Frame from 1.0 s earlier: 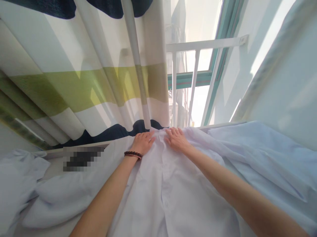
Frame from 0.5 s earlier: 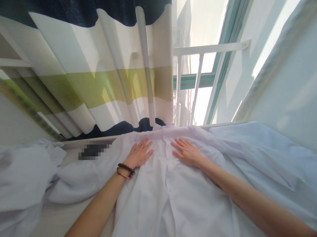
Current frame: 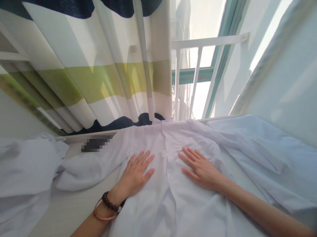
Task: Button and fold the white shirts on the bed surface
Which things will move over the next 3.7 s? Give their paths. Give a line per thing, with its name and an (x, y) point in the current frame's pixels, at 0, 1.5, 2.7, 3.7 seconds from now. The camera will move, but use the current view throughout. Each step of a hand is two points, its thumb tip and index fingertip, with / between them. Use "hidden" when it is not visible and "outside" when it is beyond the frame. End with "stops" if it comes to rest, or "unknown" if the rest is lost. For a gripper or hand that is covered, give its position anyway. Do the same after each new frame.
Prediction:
white button-up shirt: (167, 179) (174, 201) (176, 204) (171, 202)
left hand: (151, 170)/(154, 157) outside outside (160, 174)/(156, 159)
right hand: (183, 169)/(178, 155) outside outside (178, 186)/(173, 174)

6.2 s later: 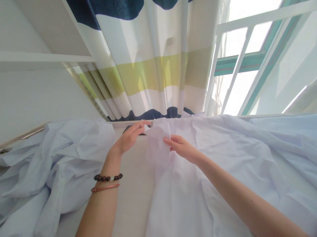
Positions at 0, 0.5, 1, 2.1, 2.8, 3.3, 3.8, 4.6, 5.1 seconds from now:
white button-up shirt: (206, 178) (208, 176) (204, 179) (206, 173) (216, 176) (207, 174) (205, 168) (207, 170) (214, 168)
left hand: (144, 127)/(148, 131) (110, 126)/(111, 126) (61, 118)/(55, 121) (150, 149)/(148, 140) (153, 154)/(151, 145) (176, 138)/(173, 132) (174, 141)/(170, 136) (203, 146)/(201, 138) (204, 146)/(206, 137)
right hand: (163, 138)/(160, 147) (170, 136)/(169, 140) (170, 148)/(168, 149) (167, 153)/(168, 143) (184, 149)/(185, 138) (195, 144)/(198, 135) (266, 136)/(268, 129) (273, 141)/(272, 132) (264, 124)/(267, 134)

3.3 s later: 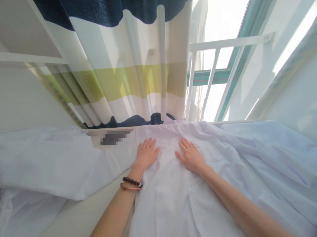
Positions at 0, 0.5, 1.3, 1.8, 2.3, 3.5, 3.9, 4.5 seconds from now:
white button-up shirt: (187, 181) (185, 175) (187, 177) (191, 176) (189, 177) (187, 174) (187, 175) (189, 178)
left hand: (158, 146)/(156, 140) (156, 149)/(153, 144) (183, 153)/(182, 145) (183, 154)/(186, 144) (190, 157)/(192, 158) (192, 161)/(191, 148) stops
right hand: (176, 151)/(179, 142) (234, 141)/(235, 135) (238, 146)/(237, 137) (227, 133)/(230, 142) (235, 139)/(230, 136) outside outside (275, 220)/(258, 205)

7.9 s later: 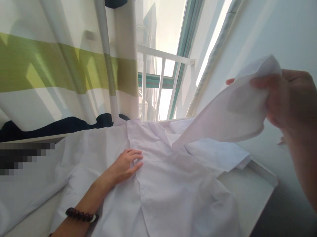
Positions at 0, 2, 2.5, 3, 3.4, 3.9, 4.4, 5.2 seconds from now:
white button-up shirt: (141, 181) (132, 199) (130, 202) (128, 203) (134, 197) (134, 188) (141, 185) (144, 175)
left hand: (145, 163)/(145, 160) (138, 183)/(146, 171) (139, 186)/(146, 174) (138, 187)/(144, 174) (141, 195)/(148, 182) (144, 167)/(144, 150) (157, 186)/(158, 164) (148, 149)/(151, 147)

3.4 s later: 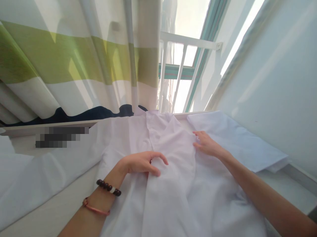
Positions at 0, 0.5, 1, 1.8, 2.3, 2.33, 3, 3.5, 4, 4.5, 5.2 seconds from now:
white button-up shirt: (154, 178) (152, 171) (159, 170) (161, 162) (167, 151) (168, 150) (168, 146) (168, 148) (166, 150) (167, 153) (164, 158)
left hand: (162, 176)/(167, 167) (163, 153)/(163, 138) (176, 172)/(175, 152) (166, 137)/(168, 137) (173, 114)/(176, 115) (173, 112)/(176, 113) (175, 110)/(176, 110) (173, 109)/(176, 111) (170, 113)/(178, 113) (183, 125)/(186, 120) (176, 130)/(176, 125)
right hand: (194, 142)/(191, 134) (197, 139)/(194, 137) (197, 129)/(190, 125) (202, 130)/(195, 130) (205, 133)/(206, 136) (206, 131)/(208, 135) (206, 130)/(203, 129) (203, 132)/(200, 131) (207, 134)/(204, 137) (189, 135)/(189, 131) (189, 145)/(191, 135)

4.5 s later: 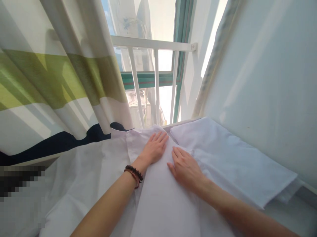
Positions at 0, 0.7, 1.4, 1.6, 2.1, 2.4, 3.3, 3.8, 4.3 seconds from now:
white button-up shirt: (146, 191) (143, 197) (135, 196) (134, 191) (137, 194) (137, 199) (136, 214) (141, 211) (139, 214)
left hand: (166, 144)/(169, 137) (155, 155)/(158, 146) (118, 148)/(123, 134) (119, 152)/(125, 139) (119, 153)/(124, 141) (120, 157)/(125, 145) (73, 202)/(84, 189) outside outside
right hand: (172, 162)/(173, 154) (173, 176)/(176, 157) (133, 144)/(133, 131) (133, 147)/(133, 135) (134, 147)/(129, 137) (135, 148)/(129, 137) (127, 169)/(132, 156) (129, 171)/(133, 158) (131, 171)/(134, 159)

